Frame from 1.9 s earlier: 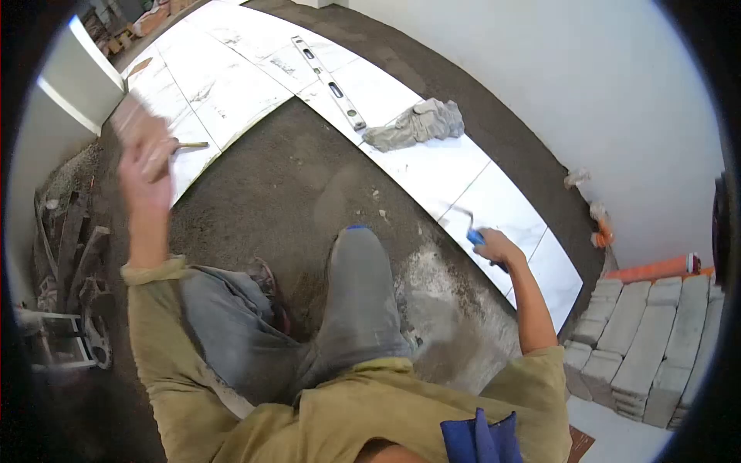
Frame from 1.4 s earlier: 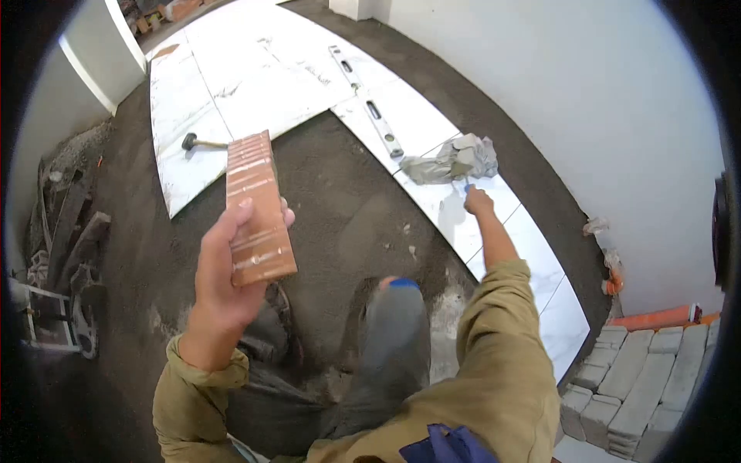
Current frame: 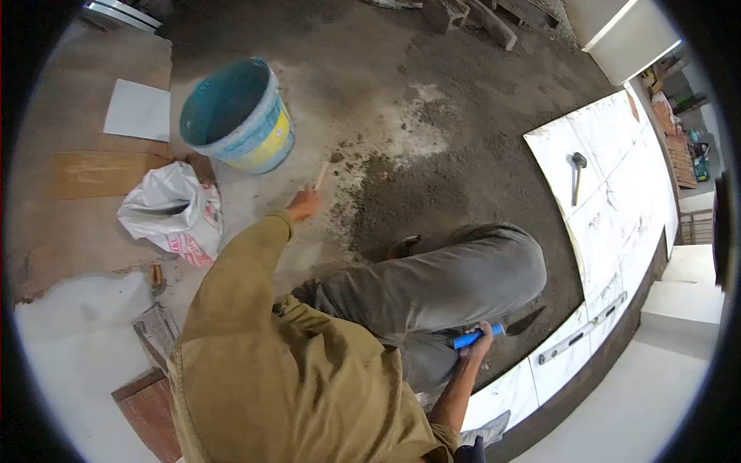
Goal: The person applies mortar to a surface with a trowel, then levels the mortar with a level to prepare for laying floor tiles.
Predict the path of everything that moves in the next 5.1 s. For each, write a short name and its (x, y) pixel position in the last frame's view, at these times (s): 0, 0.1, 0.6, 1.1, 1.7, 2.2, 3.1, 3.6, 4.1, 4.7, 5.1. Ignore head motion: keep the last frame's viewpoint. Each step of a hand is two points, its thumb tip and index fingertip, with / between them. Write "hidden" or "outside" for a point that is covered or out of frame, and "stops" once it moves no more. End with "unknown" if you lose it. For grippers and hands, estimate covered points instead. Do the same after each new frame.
blue-handled trowel: (498, 330) (496, 329) (510, 340) (504, 314) (502, 305) (507, 309) hidden hidden (501, 364) (504, 362) (503, 370)
narrow tile offcut, white with terracotta back: (321, 177) (317, 172) (329, 149) stops
left hand: (321, 193)/(314, 188) (318, 190)/(311, 188) (420, 229)/(411, 224) (459, 290)/(480, 220) (448, 299)/(454, 238) (470, 390)/(479, 389) (622, 277)/(624, 280) (590, 303)/(586, 303) (573, 220)/(574, 209) (572, 209)/(569, 205) (572, 217)/(577, 205)
right hand: (484, 323)/(481, 324) (482, 321)/(480, 323) (504, 331)/(497, 334) (494, 304)/(495, 303) (496, 294)/(499, 291) (503, 296)/(498, 301) (508, 300)/(508, 295) (495, 328)/(493, 325) (501, 353)/(499, 353) (502, 351)/(502, 351) (501, 358)/(501, 359)

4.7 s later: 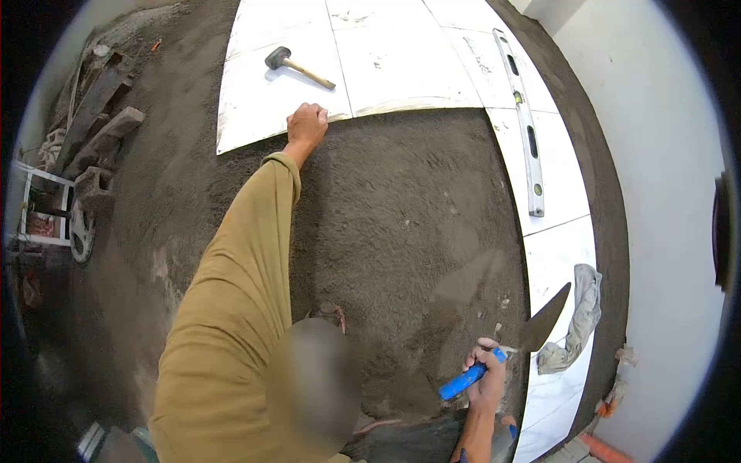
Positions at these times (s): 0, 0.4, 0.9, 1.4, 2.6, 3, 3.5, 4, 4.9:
blue-handled trowel: (499, 353) (507, 362) (481, 346) (403, 328) (509, 419) outside (486, 361) (473, 345) (495, 348)
left hand: (328, 110)/(323, 109) (346, 104)/(333, 88) (330, 142)/(330, 139) (233, 425)/(273, 429) (507, 406)/(505, 399) outside (509, 417)/(504, 424) (417, 461)/(420, 444) outside/(419, 462)
right hand: (481, 353)/(484, 343) (490, 360)/(493, 350) (463, 333)/(470, 331) (382, 328)/(384, 330) (498, 412)/(493, 409) outside (512, 415)/(499, 400) (477, 377)/(482, 352) (542, 317)/(544, 321)

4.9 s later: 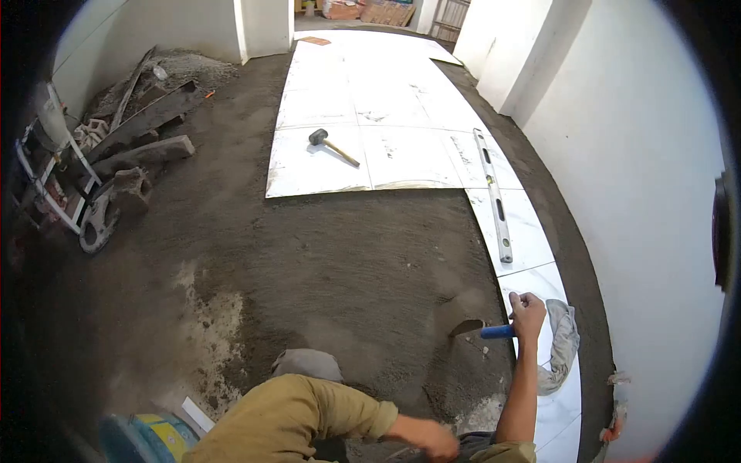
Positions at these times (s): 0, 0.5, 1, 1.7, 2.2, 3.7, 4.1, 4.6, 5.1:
blue-handled trowel: (484, 331) (478, 336) (472, 332) (468, 331) (479, 332) (480, 330) (481, 329) (478, 325) (481, 322)
left hand: (433, 462)/(434, 455) (456, 451)/(459, 444) (443, 428)/(452, 417) (451, 418)/(454, 409) (449, 422)/(452, 410) (478, 323)/(479, 305) (475, 331)/(482, 309) (462, 348)/(455, 339) (458, 361)/(456, 348)
right hand: (514, 297)/(517, 303) (512, 309)/(506, 310) (498, 301)/(499, 288) (498, 302)/(496, 291) (496, 317)/(494, 304) (498, 305)/(497, 292) (490, 303)/(490, 293) (493, 311)/(490, 299) (489, 307)/(495, 307)

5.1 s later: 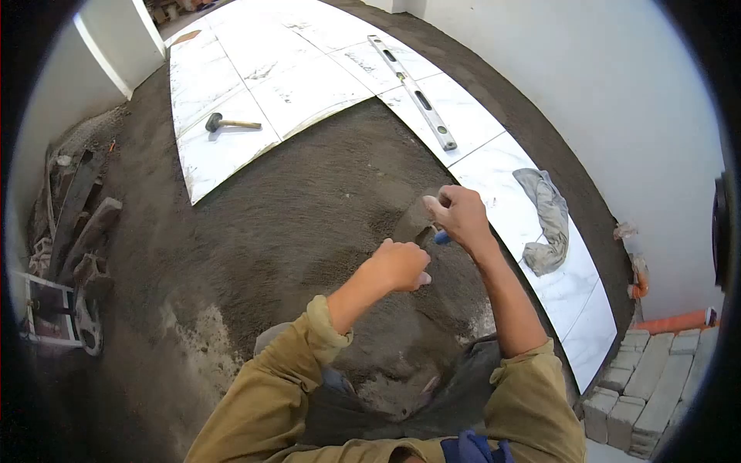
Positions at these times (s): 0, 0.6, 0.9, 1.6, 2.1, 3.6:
left hand: (425, 279)/(420, 265) (429, 283)/(427, 264) (429, 285)/(427, 268) (429, 288)/(431, 268) (428, 288)/(431, 269) (432, 315)/(425, 306)
right hand: (432, 208)/(440, 204) (448, 209)/(438, 190) (441, 209)/(433, 191) (435, 216)/(439, 202) (441, 210)/(440, 198) (436, 213)/(435, 209)

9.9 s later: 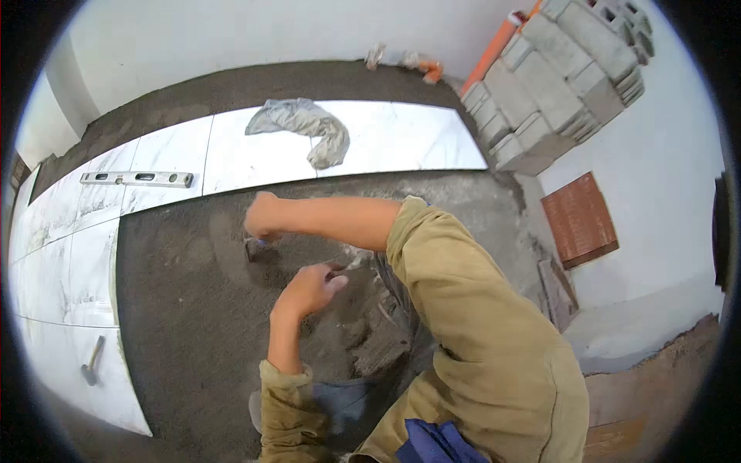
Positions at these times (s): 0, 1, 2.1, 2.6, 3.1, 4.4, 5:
blue-handled trowel: (252, 244) (429, 85) (419, 82) stops
left hand: (341, 283)/(333, 271) (313, 225)/(303, 232) (347, 303)/(336, 321) (360, 339)/(360, 352) (353, 325)/(348, 339) (357, 295)/(350, 310) (361, 302)/(362, 316)
right hand: (273, 234)/(269, 229) (429, 89)/(430, 93) (417, 73)/(417, 73) (417, 73)/(416, 75) (417, 74)/(413, 75) (420, 74)/(420, 77) (419, 78)/(420, 81)

